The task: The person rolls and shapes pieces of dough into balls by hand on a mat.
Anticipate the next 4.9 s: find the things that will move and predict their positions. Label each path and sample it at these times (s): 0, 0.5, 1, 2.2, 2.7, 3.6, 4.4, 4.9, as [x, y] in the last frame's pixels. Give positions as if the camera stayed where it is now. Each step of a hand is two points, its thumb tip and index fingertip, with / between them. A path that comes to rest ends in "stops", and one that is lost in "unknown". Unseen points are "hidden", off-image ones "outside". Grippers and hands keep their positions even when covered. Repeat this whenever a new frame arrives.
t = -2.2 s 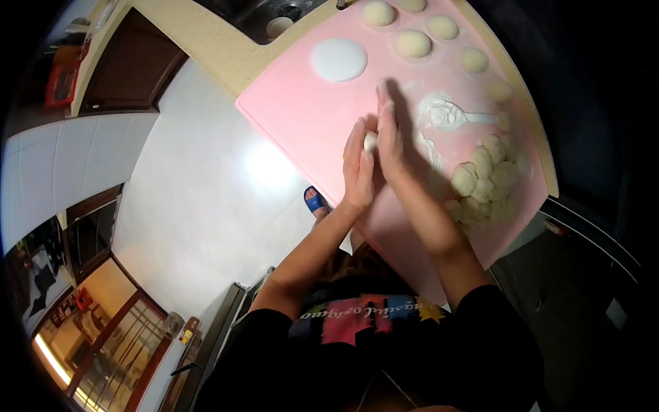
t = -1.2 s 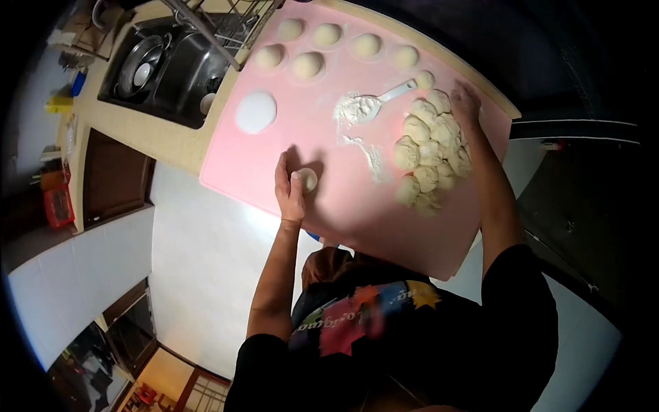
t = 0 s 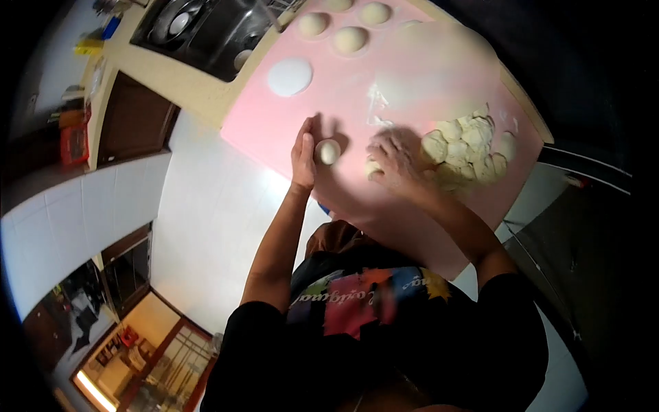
smooth dough ball: [327, 151] [326, 150] [327, 152] [327, 152] [331, 156] [295, 141] [299, 168] [305, 173]
round translucent paper liner: hidden hidden hidden [280, 115] [288, 139] [299, 146] [296, 170] [299, 176]
round white paper liner: [289, 76] [289, 76] [289, 75] [311, 88] stops
left hand: [306, 132]/[308, 120] [315, 152]/[317, 132] [294, 142]/[292, 127] [272, 124]/[278, 127] [279, 148]/[283, 151] [288, 150]/[293, 150] [297, 176]/[296, 179] [290, 178]/[292, 182]
right hand: [373, 178]/[364, 154] [327, 130]/[324, 113] [296, 74]/[308, 59] [318, 87]/[323, 78] [333, 171]/[320, 149] [305, 149]/[286, 133] [308, 177]/[289, 162] [308, 181]/[295, 162]

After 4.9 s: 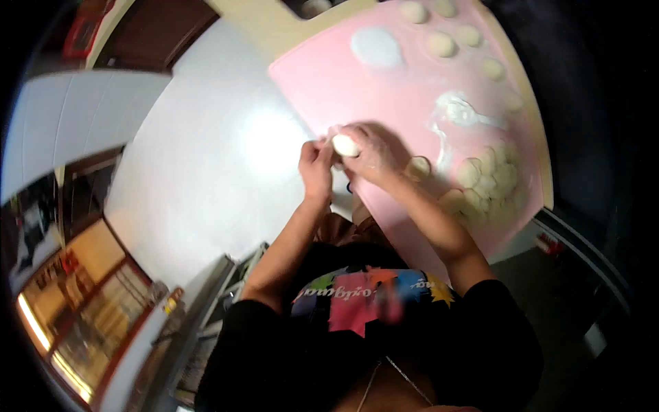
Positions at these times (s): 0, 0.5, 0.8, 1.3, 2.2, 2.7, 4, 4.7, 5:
smooth dough ball: [346, 145] [450, 142] [530, 147] [526, 134] [524, 135] [524, 129] [520, 132] stops
rough dough piece: [417, 168] [417, 168] [417, 168] [417, 168] [417, 168] [417, 168] [380, 140] [389, 146] [401, 137]
floury dough piece: [520, 198] [520, 198] [520, 198] [520, 198] [520, 198] hidden hidden [515, 189] [507, 188]
round translucent paper liner: [338, 146] [441, 129] [522, 141] [522, 128] [518, 132] [518, 128] hidden [517, 135] [517, 135]
left hand: [328, 145]/[326, 149] [440, 128]/[446, 129] [529, 129]/[530, 133] [528, 122]/[522, 121] [400, 122]/[399, 118] [394, 128]/[398, 119] [393, 153]/[386, 137] [396, 160]/[391, 135] [410, 147]/[399, 128]
right hand: [346, 155]/[340, 130] [441, 153]/[458, 123] [525, 147]/[537, 136] [522, 135]/[532, 126] [528, 139]/[538, 132] [520, 132]/[530, 119] [399, 129]/[400, 121] [508, 191]/[523, 184] [501, 197]/[511, 188]

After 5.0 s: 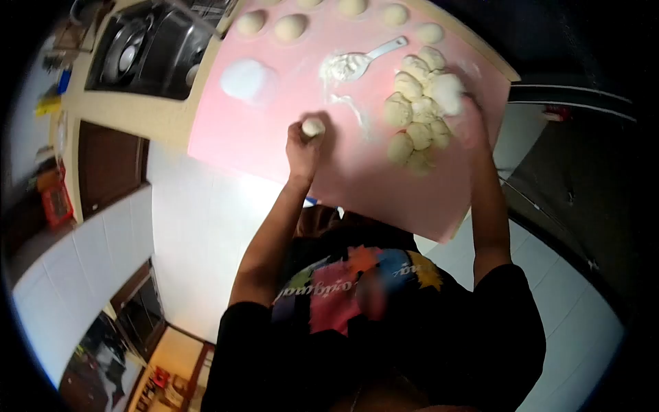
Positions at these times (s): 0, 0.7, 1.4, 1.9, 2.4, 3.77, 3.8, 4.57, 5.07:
rough dough piece: [313, 128] [318, 159] [329, 152] [322, 161] [319, 160] [315, 163] [313, 161] [314, 140] [309, 149]
floury dough piece: [447, 94] [331, 173] [331, 173] hidden hidden hidden hidden hidden hidden
left hand: [321, 132]/[304, 123] [323, 169]/[307, 147] [313, 166]/[314, 155] [276, 158]/[270, 152] [415, 129]/[414, 113] [316, 174]/[298, 163] [314, 175]/[295, 163] [307, 149]/[290, 133] [309, 165]/[293, 149]
right hand: [446, 107]/[451, 91] [316, 166]/[312, 148] [323, 160]/[325, 151] [327, 175]/[325, 163] [330, 170]/[325, 154] [297, 134]/[303, 121] [293, 131]/[299, 118] [278, 116]/[285, 111] [287, 125]/[288, 116]

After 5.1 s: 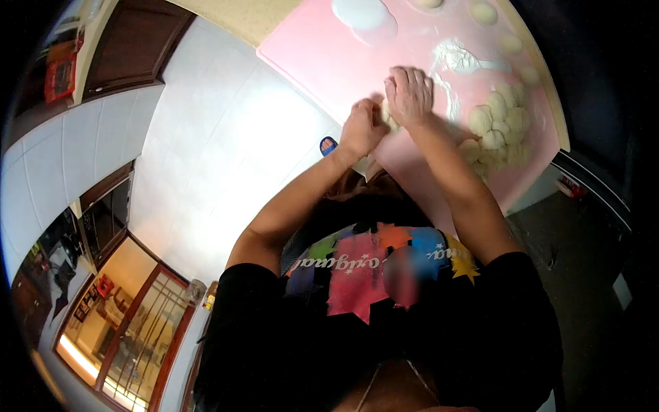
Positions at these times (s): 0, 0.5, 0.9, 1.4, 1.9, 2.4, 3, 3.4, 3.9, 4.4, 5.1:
rough dough piece: [388, 113] [398, 111] [406, 109] [393, 99] [387, 114] [392, 108] [398, 101] [396, 99] [384, 100] [399, 106] [405, 104]
left hand: [389, 130]/[378, 105] [401, 144]/[386, 115] [401, 108]/[386, 83] [393, 109]/[378, 83] [393, 127]/[381, 102] [402, 127]/[387, 101] [403, 117]/[386, 92] [394, 102]/[380, 77] [389, 115]/[379, 86] [401, 120]/[389, 97] [403, 126]/[397, 100]
right hand: [389, 80]/[394, 72] [397, 89]/[401, 85] [385, 58]/[390, 62] [383, 59]/[389, 55] [393, 81]/[397, 74] [393, 82]/[402, 73] [389, 71]/[392, 66] [383, 52]/[386, 50] [390, 68]/[394, 60] [440, 89]/[454, 80] [404, 83]/[406, 80]

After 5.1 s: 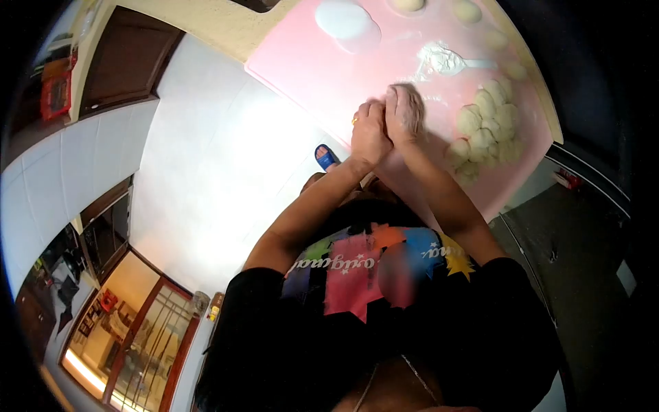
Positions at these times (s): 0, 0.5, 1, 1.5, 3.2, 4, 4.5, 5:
left hand: [392, 132]/[384, 107] [394, 122]/[385, 98] [394, 105]/[382, 82] [387, 115]/[376, 82] [391, 124]/[377, 96] [386, 132]/[376, 104] [389, 114]/[377, 92] [389, 102]/[374, 84]
right hand: [390, 89]/[393, 86] [395, 72]/[390, 73] [375, 59]/[383, 58] [384, 65]/[389, 59] [389, 79]/[391, 75] [382, 86]/[387, 77] [395, 58]/[382, 65] [368, 61]/[374, 56]

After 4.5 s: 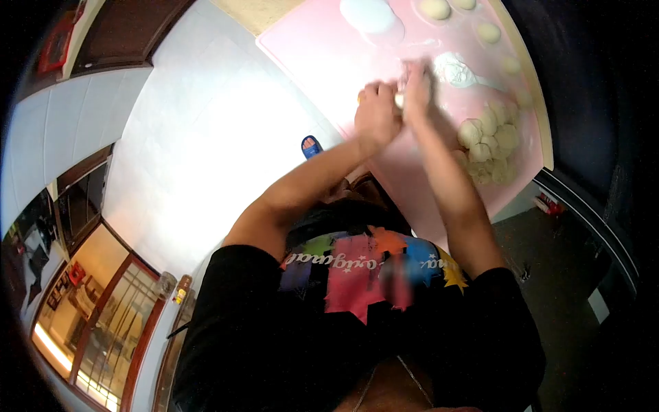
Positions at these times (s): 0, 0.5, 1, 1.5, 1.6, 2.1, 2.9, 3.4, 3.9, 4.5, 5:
rough dough piece: [399, 100] [400, 109] [387, 103] [387, 111] [386, 113] [388, 115] [389, 118] [384, 96] [383, 98] [391, 103] hidden
left hand: [397, 115]/[388, 91] [400, 103]/[387, 82] [386, 118]/[384, 85] [386, 136]/[382, 106] [390, 132]/[385, 99] [385, 131]/[385, 105] [389, 130]/[387, 107] [383, 93]/[366, 76] [382, 105]/[376, 79] [393, 120]/[387, 88] [394, 131]/[392, 104]
right hand: [414, 62]/[399, 66] [385, 59]/[392, 55] [397, 75]/[400, 66] [399, 92]/[403, 82] [397, 81]/[403, 71] [395, 96]/[401, 88] [400, 82]/[399, 80] [358, 40]/[360, 43] [378, 59]/[381, 54] [398, 70]/[401, 63] [403, 94]/[410, 83]

